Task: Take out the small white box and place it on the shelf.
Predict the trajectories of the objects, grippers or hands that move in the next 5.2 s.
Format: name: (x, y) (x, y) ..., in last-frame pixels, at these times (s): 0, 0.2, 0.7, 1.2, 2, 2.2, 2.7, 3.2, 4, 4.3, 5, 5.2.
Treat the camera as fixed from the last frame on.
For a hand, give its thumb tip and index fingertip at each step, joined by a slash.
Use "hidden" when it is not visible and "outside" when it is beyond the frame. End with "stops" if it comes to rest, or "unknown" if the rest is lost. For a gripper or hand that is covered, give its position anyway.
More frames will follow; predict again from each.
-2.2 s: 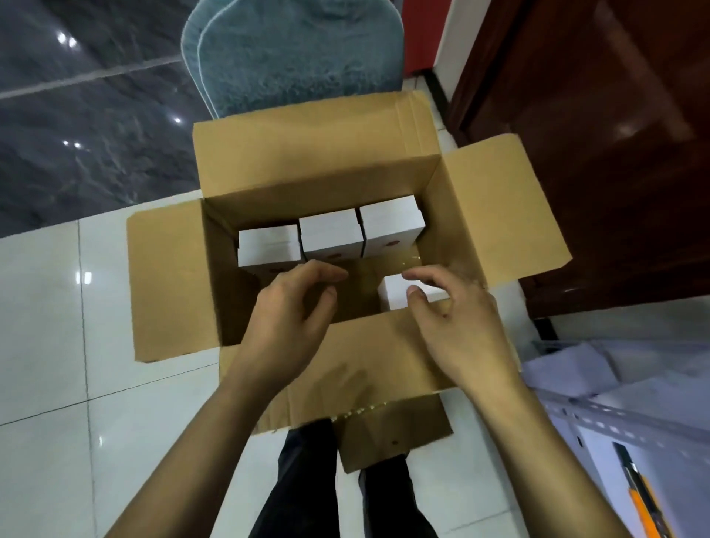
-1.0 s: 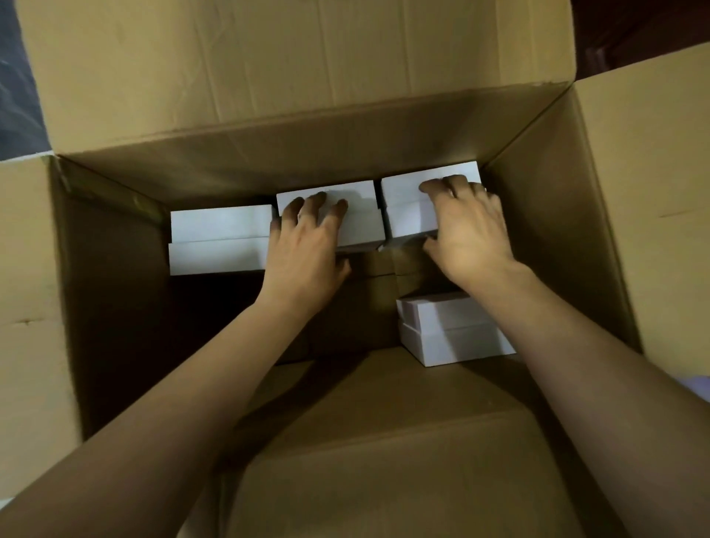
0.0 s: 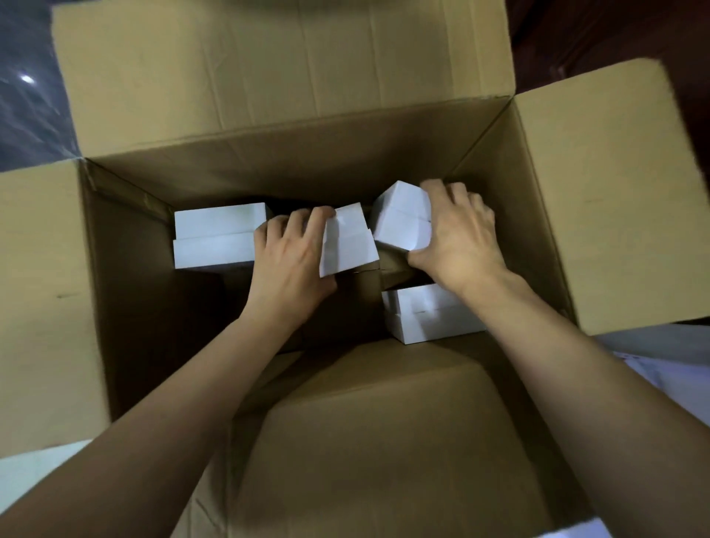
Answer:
small white box: (325, 243) (325, 248) (311, 306) hidden hidden hidden hidden hidden hidden hidden hidden hidden
small white box: (424, 220) (440, 217) (547, 259) hidden hidden hidden hidden hidden hidden hidden hidden hidden
left hand: (335, 282)/(327, 214) (334, 291)/(324, 218) (342, 390)/(296, 268) unknown
right hand: (416, 252)/(427, 185) (429, 255)/(448, 180) (503, 328)/(608, 186) unknown

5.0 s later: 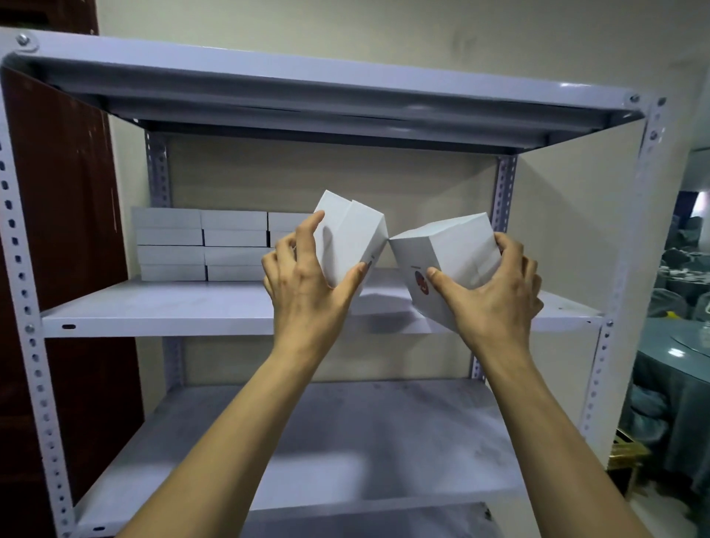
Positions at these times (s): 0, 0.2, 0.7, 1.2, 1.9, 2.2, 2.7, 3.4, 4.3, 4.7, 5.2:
small white box: (347, 238) (362, 237) (374, 250) (391, 276) (381, 269) (389, 292) (390, 292) (388, 295) (384, 294) (376, 287) (367, 277)
small white box: (446, 266) (447, 266) (460, 277) (462, 277) (444, 244) (413, 221) (392, 229) (390, 244) (387, 244) (378, 240) (368, 237)
left hand: (361, 264)/(317, 216) (376, 262)/(330, 212) (398, 263)/(343, 214) (417, 269)/(365, 217) (379, 232)/(365, 224) (350, 256)/(346, 261) (355, 247)/(352, 245) (358, 265)/(347, 257) (342, 266)/(344, 263) (336, 260)/(340, 260) (334, 255)/(335, 257)
right hand: (430, 271)/(493, 238) (432, 270)/(493, 239) (443, 271)/(501, 230) (451, 270)/(494, 232) (440, 227)/(476, 203) (412, 200)/(445, 181) (418, 197)/(428, 203) (426, 237)/(433, 226) (422, 271)/(425, 267) (410, 263)/(416, 266) (399, 261)/(400, 261)

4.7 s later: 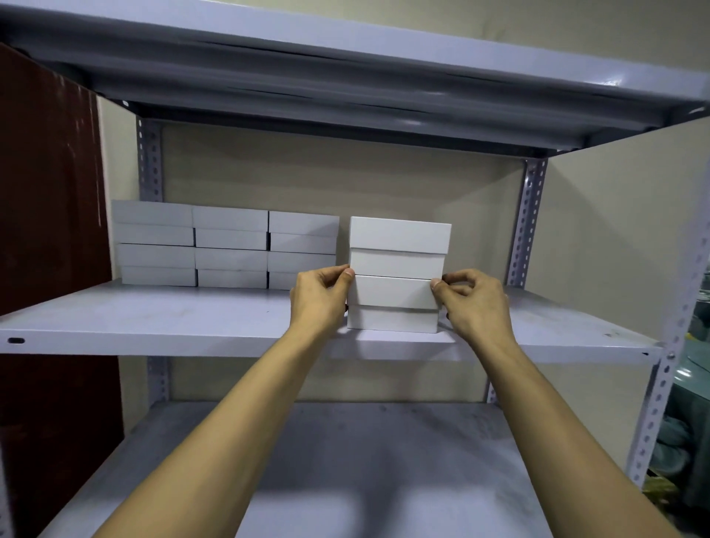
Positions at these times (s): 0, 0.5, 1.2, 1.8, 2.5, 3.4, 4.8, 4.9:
small white box: (394, 304) (381, 290) (373, 281) (372, 274) (372, 275) (372, 275) hidden hidden
small white box: (398, 247) (384, 244) (377, 239) (372, 236) (374, 237) (374, 237) hidden hidden
left hand: (348, 269)/(352, 269) (343, 264)/(345, 265) (340, 260)/(349, 266) (358, 272)/(359, 270) (364, 271)/(368, 261) (201, 354)/(207, 331) outside unknown
right hand: (435, 277)/(442, 280) (420, 272)/(421, 272) (413, 268)/(408, 273) (405, 273)/(400, 260) (399, 265)/(395, 250) (235, 322)/(223, 306) outside outside

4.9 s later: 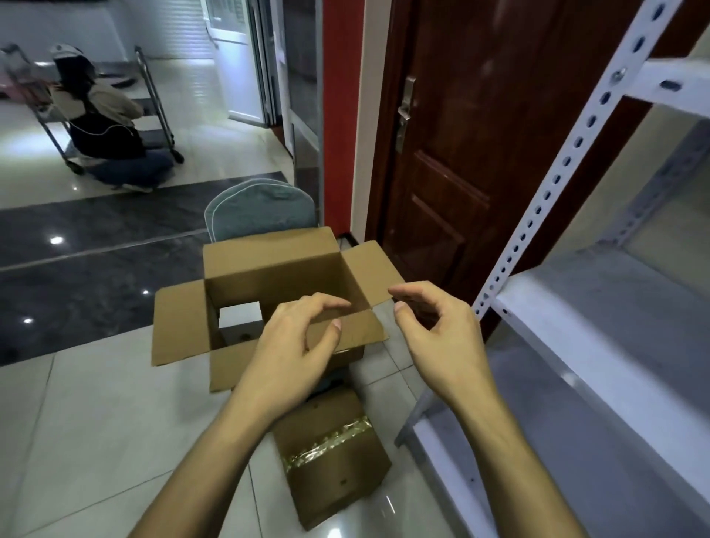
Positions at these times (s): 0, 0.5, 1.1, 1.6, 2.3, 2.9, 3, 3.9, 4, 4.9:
small white box: (240, 318) (240, 318) (240, 318) (240, 318) (240, 318) (242, 315) (241, 318) (241, 331) (242, 331) (264, 305)
small white box: hidden (333, 321) (333, 321) (333, 321) (333, 321) (332, 326) (331, 324) (330, 324) (330, 324) (316, 287)
left hand: (338, 319)/(351, 301) (310, 290)/(320, 278) (287, 284)/(293, 274) (277, 277)/(284, 270) (265, 305)/(270, 299) (259, 317)/(252, 302) (258, 320)/(250, 302) (250, 331)/(249, 304) (251, 332)/(250, 305) (269, 310)/(260, 280)
right hand: (399, 303)/(388, 288) (362, 283)/(352, 273) (342, 279)/(335, 272) (332, 280)/(325, 276) (328, 306)/(325, 307) (332, 332)/(328, 317) (334, 333)/(328, 313) (330, 331)/(327, 312) (329, 333)/(327, 313) (325, 300)/(327, 273)

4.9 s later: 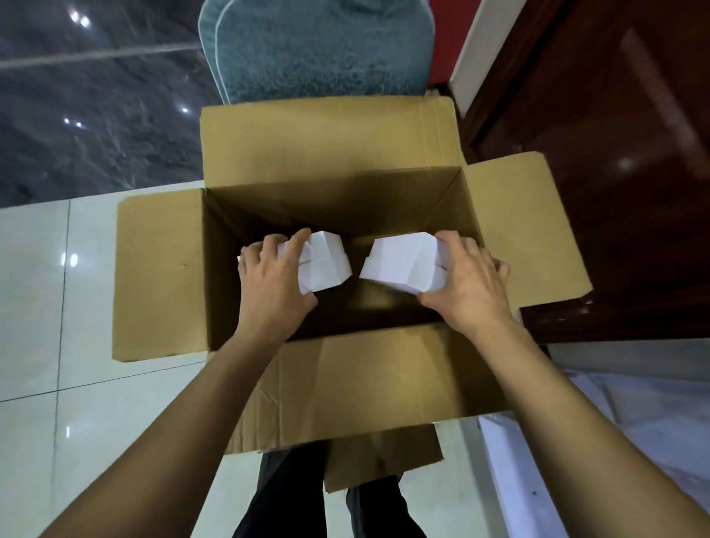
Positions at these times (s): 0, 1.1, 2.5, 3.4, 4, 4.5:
small white box: (305, 263) (362, 321) hidden hidden hidden hidden
small white box: (408, 263) (631, 384) hidden hidden hidden hidden
left hand: (312, 295)/(301, 232) (416, 410)/(336, 287) unknown
right hand: (422, 296)/(439, 238) (612, 430)/outside unknown

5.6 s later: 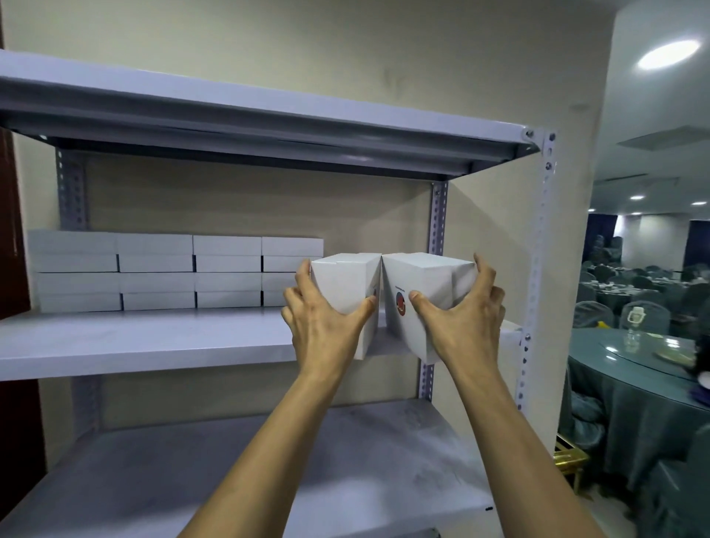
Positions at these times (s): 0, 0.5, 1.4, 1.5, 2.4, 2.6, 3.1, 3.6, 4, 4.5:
small white box: (347, 297) (374, 297) (354, 289) (352, 290) (367, 313) (368, 314) (375, 314) (382, 309) (375, 302) (364, 295)
small white box: (428, 300) (435, 299) (424, 261) (416, 254) (370, 264) (368, 266) (375, 267) (381, 264) (375, 262) (363, 258)
left hand: (374, 298)/(311, 259) (391, 286)/(357, 259) (349, 260)/(340, 246) (340, 259)/(333, 248) (322, 274)/(327, 280) (336, 276)/(326, 277) (341, 286)/(337, 285) (345, 289)/(341, 285) (343, 284)/(339, 282) (326, 284)/(332, 281)
right hand: (411, 294)/(478, 256) (425, 290)/(467, 254) (423, 241)/(464, 222) (418, 232)/(457, 217) (395, 242)/(408, 268) (397, 258)/(402, 276) (409, 281)/(410, 280) (416, 286)/(417, 280) (403, 281)/(407, 283) (395, 282)/(391, 284)

